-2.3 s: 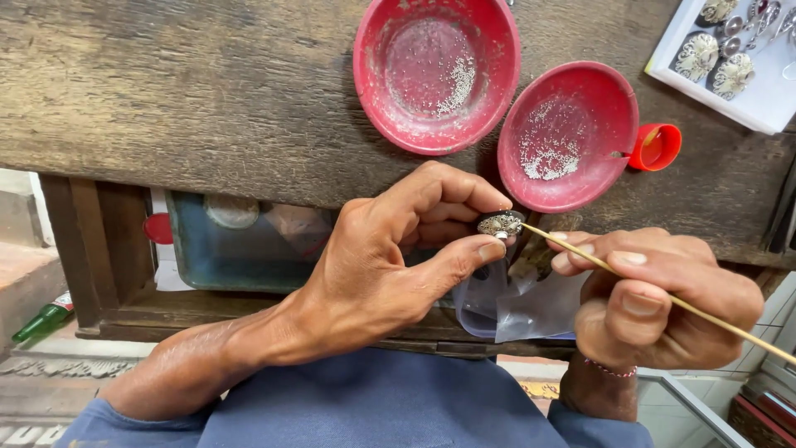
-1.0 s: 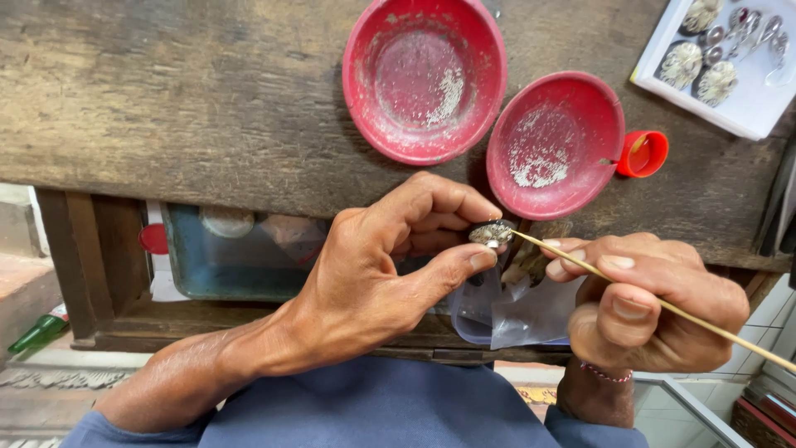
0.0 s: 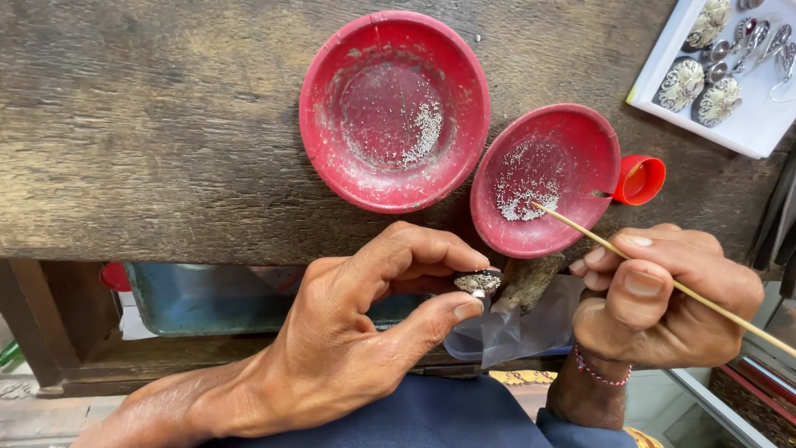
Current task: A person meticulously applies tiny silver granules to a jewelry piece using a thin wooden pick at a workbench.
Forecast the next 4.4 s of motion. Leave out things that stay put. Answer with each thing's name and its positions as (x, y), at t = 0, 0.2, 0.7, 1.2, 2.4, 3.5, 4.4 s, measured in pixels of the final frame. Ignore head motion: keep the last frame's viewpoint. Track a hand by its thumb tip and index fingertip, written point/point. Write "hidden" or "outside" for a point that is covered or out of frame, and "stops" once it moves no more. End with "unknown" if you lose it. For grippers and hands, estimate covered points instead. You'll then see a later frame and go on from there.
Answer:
thin wooden pick: (664, 277) (664, 274) (671, 273) (667, 271) (636, 325) (638, 330) (635, 332)
left hand: (473, 308)/(476, 263) (472, 304)/(477, 261) (471, 304)/(476, 262) (472, 306)/(476, 262) (475, 319)/(473, 275) stops
right hand: (650, 257)/(644, 246) (653, 254)/(637, 238) (660, 256)/(640, 239) (658, 255)/(642, 239) (648, 330)/(634, 300) (628, 326)/(609, 297) (628, 332)/(617, 299)

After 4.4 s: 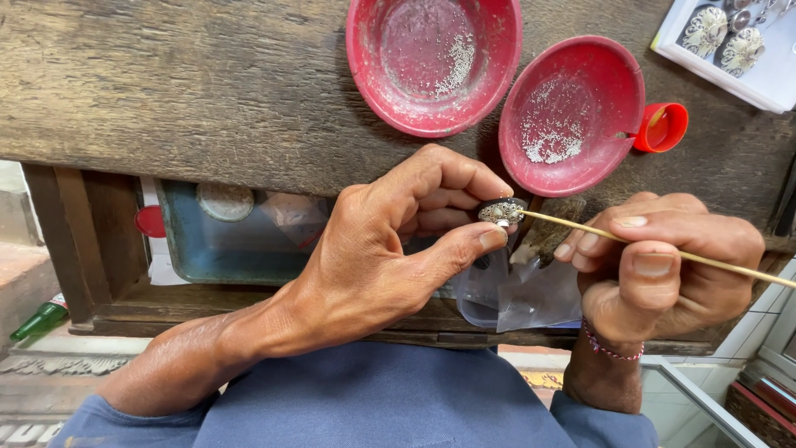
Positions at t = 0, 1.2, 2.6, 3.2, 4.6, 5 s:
right hand: (653, 242)/(641, 224) (655, 242)/(633, 223) (636, 245)/(604, 227) (641, 243)/(608, 225) (639, 247)/(607, 224) (636, 246)/(606, 226)

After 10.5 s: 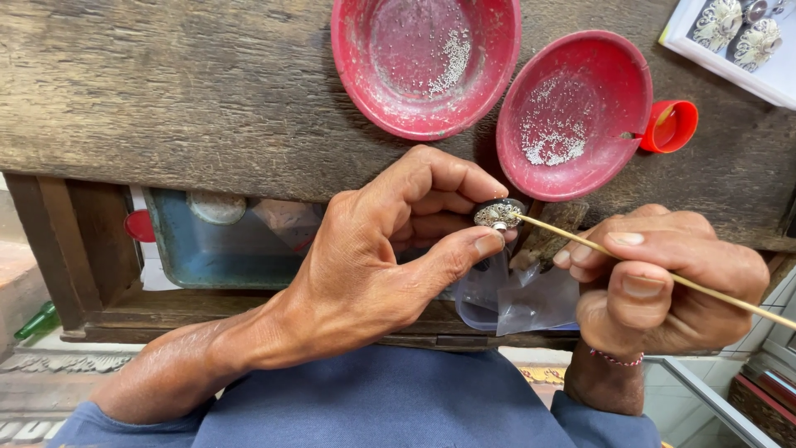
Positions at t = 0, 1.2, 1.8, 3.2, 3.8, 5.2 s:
oval silver filigree jewelry piece: (499, 214) (498, 217) (501, 218) (505, 230) (504, 229) (499, 218)
thin wooden pick: (658, 271) (659, 268) (668, 256) (669, 251) (668, 240) (658, 269)
left hand: (495, 245)/(493, 197) (499, 246)/(495, 200) (497, 247)/(509, 193) (501, 256)/(519, 212) (501, 256)/(519, 212) (502, 247)/(504, 202)
right hand: (645, 262)/(626, 236) (651, 261)/(635, 236) (666, 252)/(659, 234) (648, 239)/(638, 223) (654, 230)/(633, 216) (641, 254)/(610, 234)

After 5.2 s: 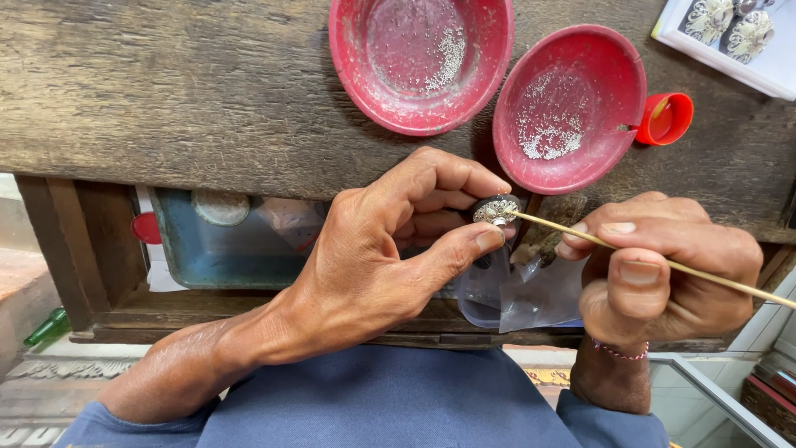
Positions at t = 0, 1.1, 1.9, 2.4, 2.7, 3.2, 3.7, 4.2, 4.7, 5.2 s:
thin wooden pick: (655, 259) (679, 238) outside outside outside outside (704, 250) (666, 288) (660, 293) (658, 289)
right hand: (638, 243)/(608, 226) (697, 237)/(679, 218) outside/(777, 162) (772, 158)/(758, 150) (773, 155)/(756, 150) (789, 171)/(773, 162) (739, 263)/(716, 239) (645, 275)/(640, 254) (624, 270)/(609, 251) (619, 262)/(605, 244)

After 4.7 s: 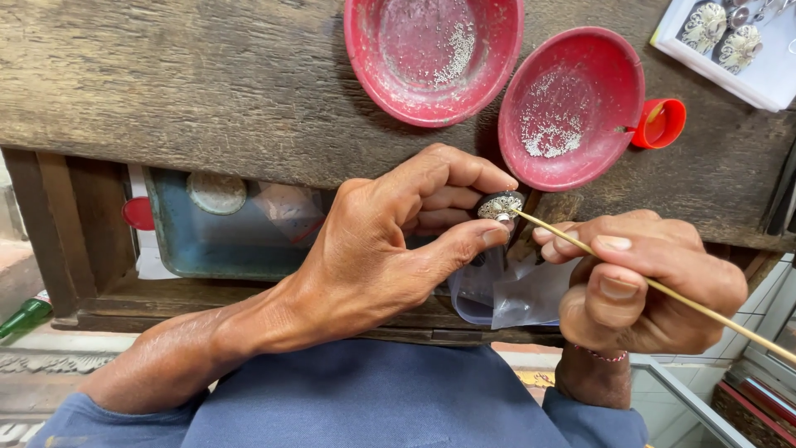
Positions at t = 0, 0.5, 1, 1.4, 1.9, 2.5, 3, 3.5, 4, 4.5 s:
thin wooden pick: (655, 285) (654, 281) (654, 284) (698, 247) (684, 209) (694, 202) (700, 203) (707, 189) stops
left hand: (504, 237)/(505, 188) (503, 235)/(508, 186) (503, 236)/(509, 187) (504, 230)/(510, 185) (501, 222)/(511, 175) stops
right hand: (623, 262)/(606, 245) (618, 254)/(603, 239) (618, 259)/(598, 240) (682, 236)/(677, 217) (661, 184)/(662, 183) (677, 176)/(675, 184) (682, 175)/(681, 183) (699, 161)/(694, 172) (702, 154)/(696, 165) (695, 155)/(692, 164)

